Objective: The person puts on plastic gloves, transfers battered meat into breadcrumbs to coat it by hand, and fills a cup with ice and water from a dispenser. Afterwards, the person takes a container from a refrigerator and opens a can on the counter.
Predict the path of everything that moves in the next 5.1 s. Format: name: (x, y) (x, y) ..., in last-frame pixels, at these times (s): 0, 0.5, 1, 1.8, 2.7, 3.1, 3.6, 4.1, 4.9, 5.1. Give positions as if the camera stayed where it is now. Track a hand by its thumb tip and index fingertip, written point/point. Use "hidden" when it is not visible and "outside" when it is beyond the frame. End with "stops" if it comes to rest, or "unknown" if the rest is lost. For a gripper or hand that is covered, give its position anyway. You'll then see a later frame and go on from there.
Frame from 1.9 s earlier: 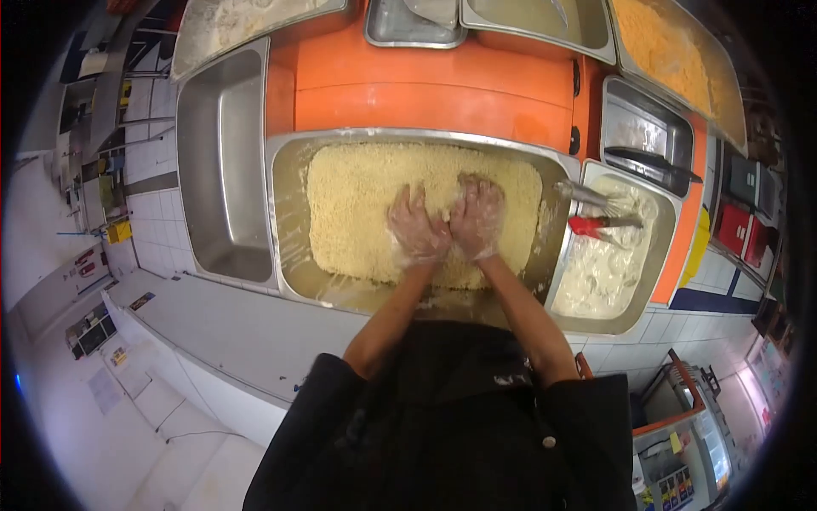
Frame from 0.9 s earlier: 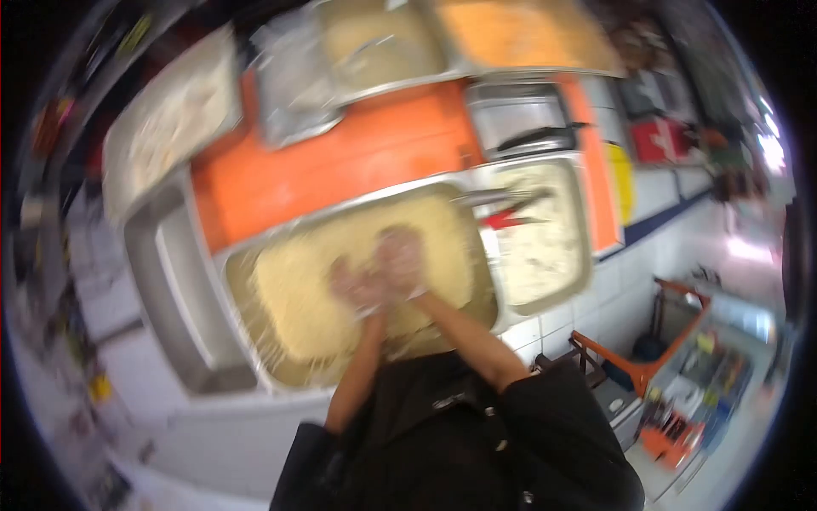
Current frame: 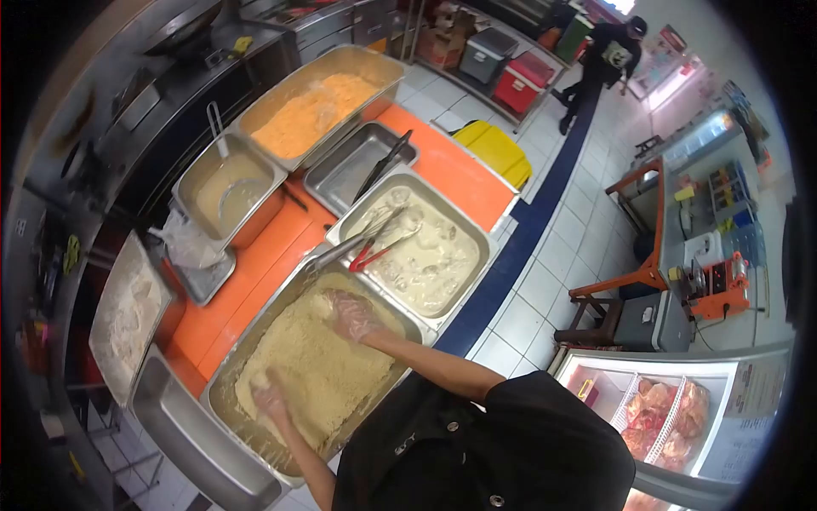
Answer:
battered chicken piece: hidden hidden hidden hidden hidden (303, 377) (262, 370) (293, 410) (270, 468) (284, 476)
battered chicken piece: hidden hidden hidden hidden hidden (330, 336) (288, 378) (290, 398) (262, 464) hidden
left hand: (274, 369)/(264, 373) (328, 392)/(325, 404) (279, 352)/(271, 353) (282, 338)/(278, 342) (298, 362)/(285, 367) (320, 381)/(300, 380) (268, 372)/(272, 375) (256, 420)/(264, 392) (257, 461)/(257, 460) (269, 459)/(270, 455)
right hand: (322, 319)/(328, 290) (341, 382)/(353, 359) (309, 333)/(309, 318) (302, 325)/(304, 316) (325, 336)/(323, 318) (341, 347)/(330, 325) (305, 375)/(284, 359) (254, 407)/(252, 388) (240, 447)/(233, 428) (241, 446)/(243, 432)

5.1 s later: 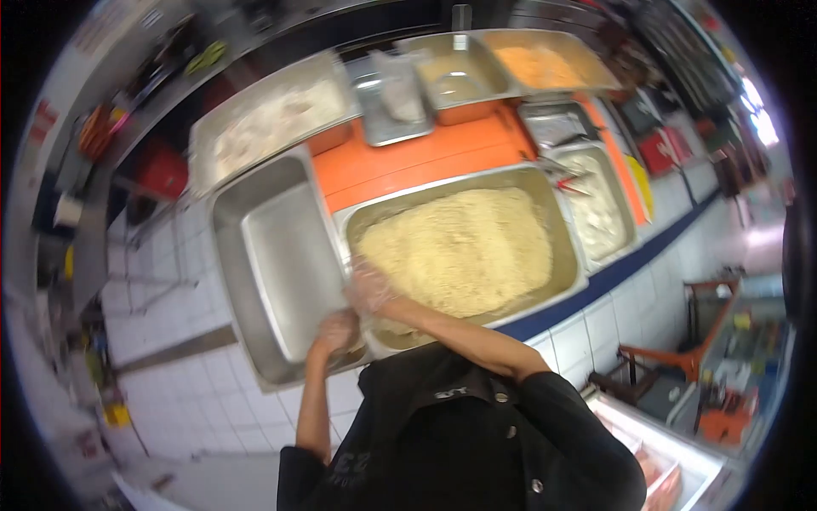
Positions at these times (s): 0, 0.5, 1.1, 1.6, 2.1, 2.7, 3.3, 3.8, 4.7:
red-handled metal tongs: (572, 183) (572, 183) (572, 183) (581, 191) (600, 187) (581, 214) (596, 180) (607, 186) (607, 208)
left hand: (350, 323)/(348, 321) (346, 295)/(351, 298) (508, 231)/(506, 239) (612, 187)/(609, 168) (633, 170)/(627, 173) (600, 185)/(595, 197) (630, 169)/(620, 174) (643, 173)/(633, 182) (636, 194)/(630, 198)
right hand: (348, 288)/(357, 276) (382, 278)/(383, 271) (591, 194)/(587, 195) (602, 201)/(600, 200) (656, 207)/(654, 203) (645, 209)/(643, 206) stops

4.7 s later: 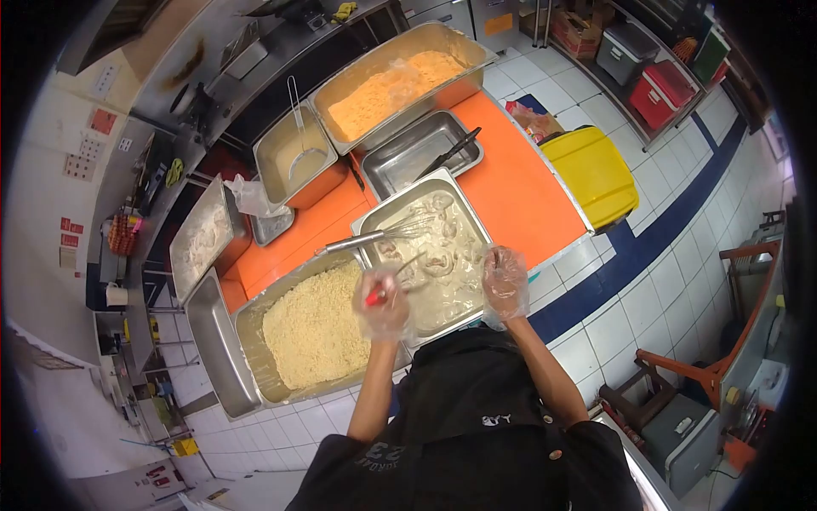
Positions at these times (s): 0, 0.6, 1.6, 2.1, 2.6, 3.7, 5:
red-handled metal tongs: (398, 284) (403, 314) (390, 272) (383, 296) (389, 268) (352, 317) (414, 285)
battered chicken piece: hidden hidden hidden (433, 281) (442, 281) (350, 314) (350, 314)
left hand: (390, 274)/(394, 278) (390, 307)/(398, 309) (351, 250)/(366, 254) (358, 288)/(369, 298) (368, 244)/(373, 255) (323, 321)/(331, 316) (411, 271)/(415, 281)

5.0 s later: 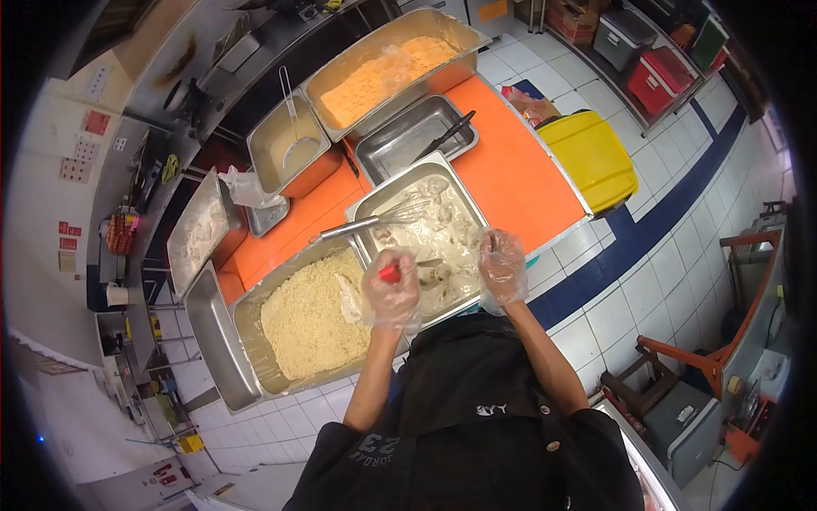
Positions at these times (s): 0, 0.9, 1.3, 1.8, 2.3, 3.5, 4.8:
red-handled metal tongs: (408, 270) (388, 255) (378, 247) (422, 210) (393, 257) (378, 252) (245, 347)
battered chicken piece: hidden hidden hidden hidden hidden (412, 244) (315, 302)
left hand: (404, 255)/(409, 266) (357, 210)/(372, 230) (353, 216)/(361, 231) (420, 194)/(418, 202) (381, 220)/(387, 238) (371, 239)/(374, 244) (189, 355)/(214, 351)

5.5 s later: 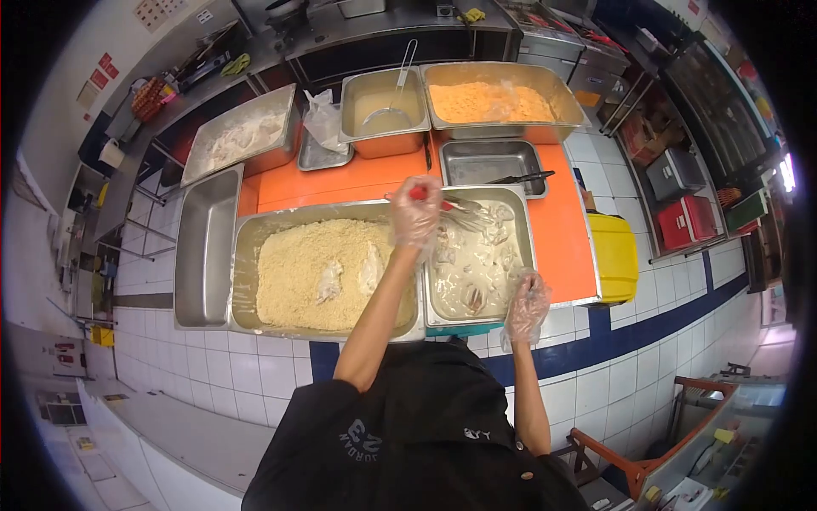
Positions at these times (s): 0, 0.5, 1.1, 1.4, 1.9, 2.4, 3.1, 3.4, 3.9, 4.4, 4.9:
battered chicken piece: (371, 268) (371, 268) hidden hidden hidden hidden hidden hidden (338, 249) hidden hidden
battered chicken piece: (329, 281) (329, 281) hidden hidden hidden hidden hidden hidden (314, 253) hidden hidden
left hand: (433, 183)/(434, 183) (265, 266)/(259, 271) (303, 249)/(301, 251) (316, 244)/(310, 242) (336, 248)/(330, 245) (328, 239)/(327, 237) (329, 245)/(318, 240) (337, 274)/(338, 282) (301, 255)/(297, 253) (317, 271)/(323, 279) (322, 253)/(319, 252)
right hand: (529, 278)/(528, 279) (399, 285)/(403, 271) (372, 242)/(376, 236) (357, 243)/(363, 233) (351, 247)/(358, 238) (356, 245)/(362, 239) (361, 248)/(372, 241) (343, 259)/(360, 267) (333, 262)/(361, 244) (331, 273)/(355, 274) (352, 258)/(362, 260)

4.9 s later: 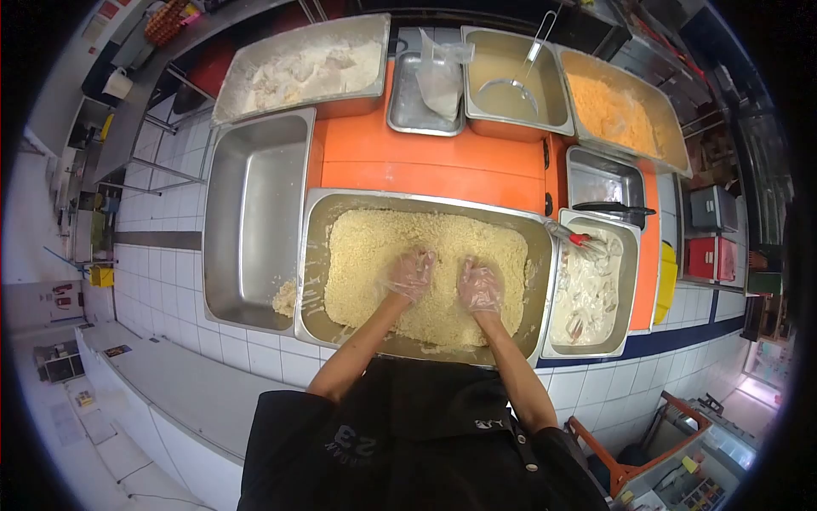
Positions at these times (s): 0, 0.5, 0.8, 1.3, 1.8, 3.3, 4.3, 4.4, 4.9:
battered chicken piece: hidden hidden hidden hidden (478, 276) (298, 275) (285, 286) stops
battered chicken piece: hidden hidden hidden hidden (438, 268) (294, 257) (285, 274) stops
left hand: (430, 255)/(419, 247) (437, 251)/(423, 237) (441, 223)/(428, 218) (427, 234)/(412, 229) (437, 287)/(413, 263) (283, 278)/(294, 253) (373, 292)/(381, 271) (385, 303)/(393, 283) (354, 304)/(352, 295)
right hand: (467, 267)/(472, 266) (466, 252)/(473, 246) (456, 230)/(464, 230) (466, 248)/(478, 237) (468, 289)/(473, 276) (332, 257)/(348, 251) (375, 262)/(360, 263) (397, 268)/(387, 269) (443, 254)/(440, 243)

